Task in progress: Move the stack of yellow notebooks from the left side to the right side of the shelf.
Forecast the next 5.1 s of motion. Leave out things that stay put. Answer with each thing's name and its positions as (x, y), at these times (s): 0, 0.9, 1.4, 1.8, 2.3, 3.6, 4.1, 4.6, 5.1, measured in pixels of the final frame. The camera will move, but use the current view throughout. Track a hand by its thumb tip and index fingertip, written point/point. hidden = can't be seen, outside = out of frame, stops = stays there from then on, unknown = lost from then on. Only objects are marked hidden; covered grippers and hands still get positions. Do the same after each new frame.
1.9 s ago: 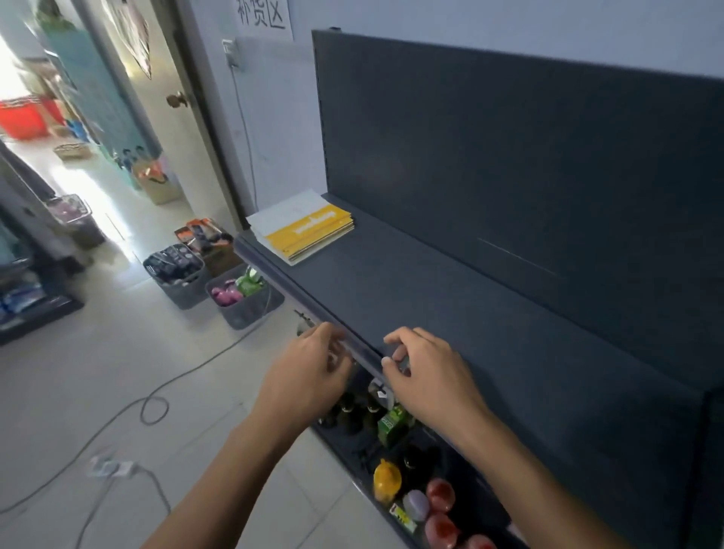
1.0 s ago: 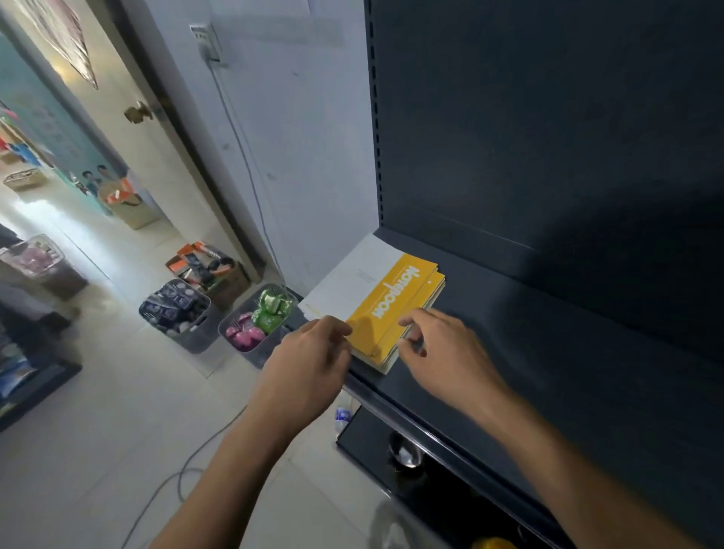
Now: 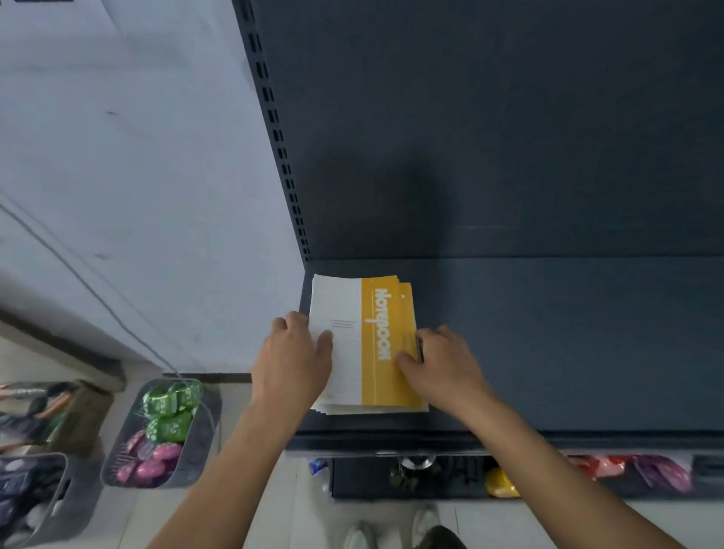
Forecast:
stack of yellow and white notebooks: (362, 342) (348, 341) (339, 335) (356, 332) (434, 341) outside outside outside outside
left hand: (324, 327)/(303, 320) (312, 326)/(300, 328) (298, 320)/(296, 311) (321, 310)/(317, 298) (405, 310)/(391, 281) outside outside outside outside
right hand: (399, 349)/(414, 354) (382, 333)/(391, 331) (373, 341)/(381, 340) (388, 318)/(397, 303) (476, 338)/(474, 333) outside outside outside outside

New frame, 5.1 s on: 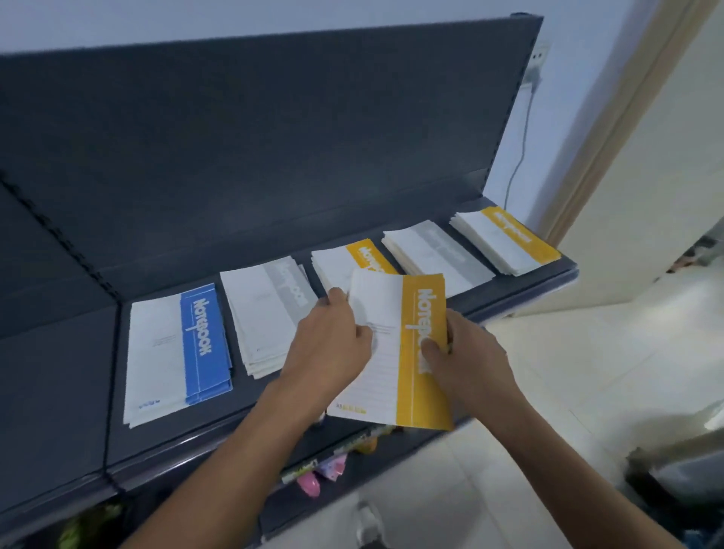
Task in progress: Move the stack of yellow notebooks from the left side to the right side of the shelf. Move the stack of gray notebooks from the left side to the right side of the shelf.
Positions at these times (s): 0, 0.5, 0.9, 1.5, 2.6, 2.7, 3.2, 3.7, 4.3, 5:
stack of yellow and white notebooks: (395, 348) (374, 281) (366, 279) (363, 283) (366, 276) stops
left hand: (356, 316)/(348, 306) (344, 263)/(330, 258) (334, 268)/(320, 262) (336, 273)/(321, 267) (254, 319)/(237, 317) (226, 343)/(209, 340) outside outside outside unknown
right hand: (431, 332)/(429, 322) (399, 265)/(398, 259) (388, 258)/(384, 255) (379, 262)/(381, 251) (296, 302)/(280, 289) (266, 319)/(250, 307) outside outside outside outside

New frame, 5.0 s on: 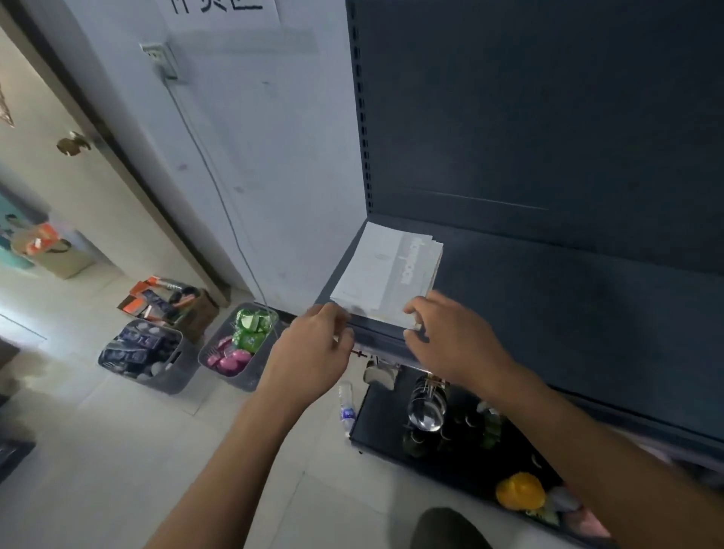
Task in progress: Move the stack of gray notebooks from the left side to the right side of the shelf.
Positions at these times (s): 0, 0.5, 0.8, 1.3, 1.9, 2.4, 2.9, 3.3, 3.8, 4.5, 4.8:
stack of gray and white notebooks: (388, 271) (388, 271) (388, 274) (378, 281) (367, 284) (359, 285) (352, 272) (395, 270) (527, 322) outside outside
left hand: (349, 326)/(349, 318) (352, 260)/(355, 254) (359, 249)/(352, 251) (354, 264)/(351, 251) (350, 257)/(347, 257) (340, 259)/(334, 260) (334, 244)/(333, 243) (379, 236)/(373, 230) (523, 281)/(517, 251) outside outside
right hand: (407, 322)/(402, 305) (414, 281)/(418, 267) (421, 280)/(429, 278) (394, 270)/(412, 272) (388, 271)/(407, 277) (383, 271)/(400, 277) (386, 268)/(399, 283) (408, 257)/(424, 267) (558, 319)/(593, 326) outside outside

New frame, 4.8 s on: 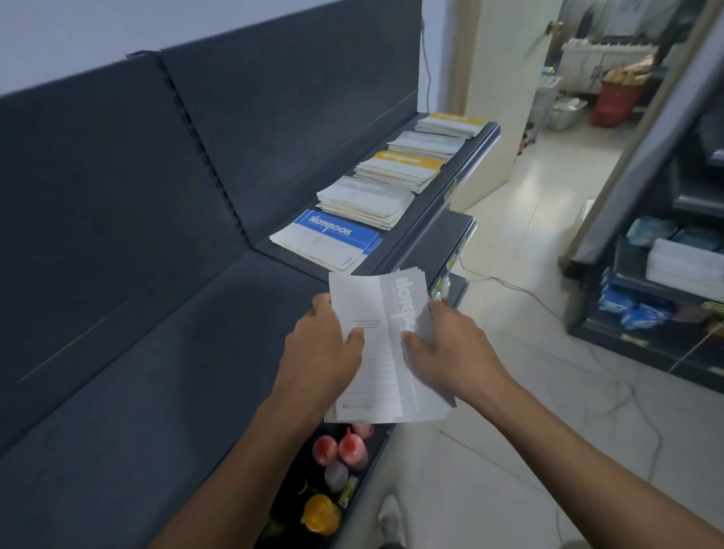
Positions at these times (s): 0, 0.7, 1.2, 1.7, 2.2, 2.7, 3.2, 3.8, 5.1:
stack of gray and white notebooks: (385, 345) (460, 201) (529, 148) (527, 120) (490, 106) (458, 105) (452, 103) (456, 101) (444, 108)
left hand: (357, 322)/(333, 297) (438, 196)/(416, 179) (504, 152)/(488, 142) (498, 129)/(483, 122) (468, 117)/(455, 111) (430, 128)/(416, 126) (424, 128)/(410, 125) (425, 127)/(412, 126) (391, 189)/(374, 197)
right hand: (410, 328)/(423, 328) (481, 199)/(487, 205) (539, 154)/(542, 159) (529, 132)/(527, 130) (494, 115)/(490, 115) (447, 119)/(438, 116) (436, 122)/(433, 122) (438, 122)/(429, 118) (395, 164)/(378, 167)

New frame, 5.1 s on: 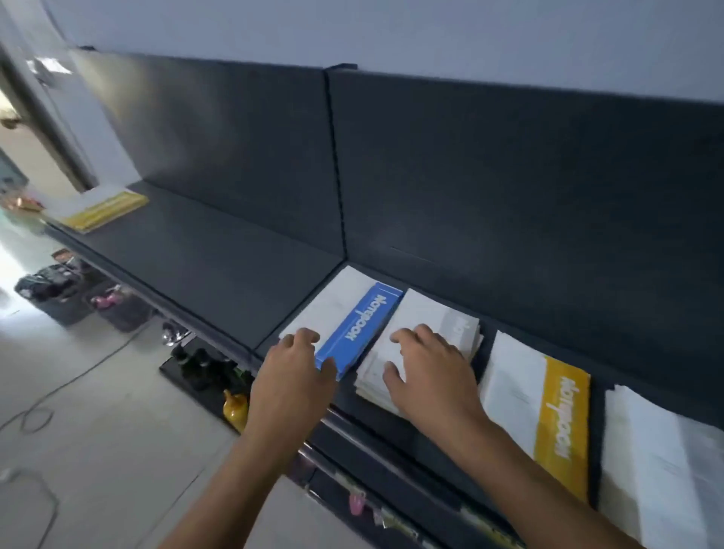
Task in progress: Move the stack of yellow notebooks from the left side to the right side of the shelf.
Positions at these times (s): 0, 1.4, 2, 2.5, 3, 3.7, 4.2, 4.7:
left hand: (331, 351)/(316, 330) (6, 245)/(10, 241) outside (34, 193)/(45, 190) (77, 193)/(75, 191) (89, 197)/(87, 195) (85, 198)/(82, 197) (82, 192)/(83, 191)
right hand: (387, 353)/(389, 330) (46, 242)/(58, 241) (21, 222)/(38, 218) (66, 204)/(80, 202) (95, 201)/(110, 201) (96, 203)/(105, 209) (95, 205)/(97, 209) (92, 196)/(103, 205)

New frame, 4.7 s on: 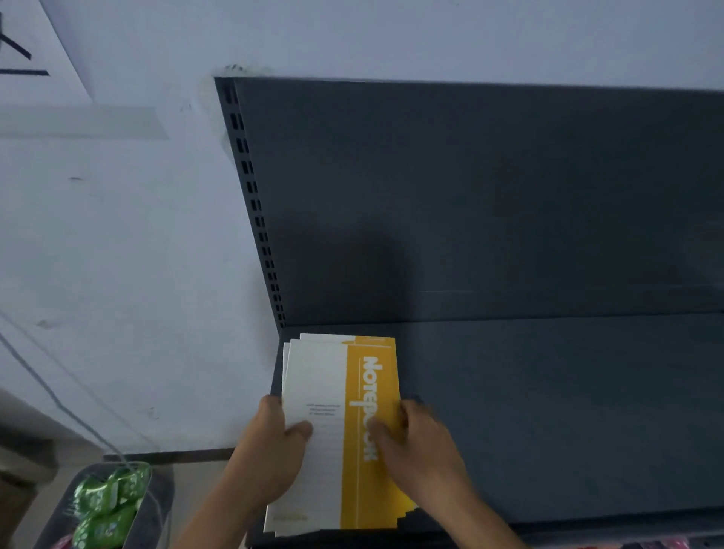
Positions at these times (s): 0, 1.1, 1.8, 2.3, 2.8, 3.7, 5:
stack of yellow and white notebooks: (342, 431) (505, 434) outside outside outside outside outside
left hand: (304, 414)/(292, 410) (479, 375)/(461, 363) outside outside outside outside outside
right hand: (370, 412)/(383, 414) (544, 426)/(550, 414) outside outside outside outside outside

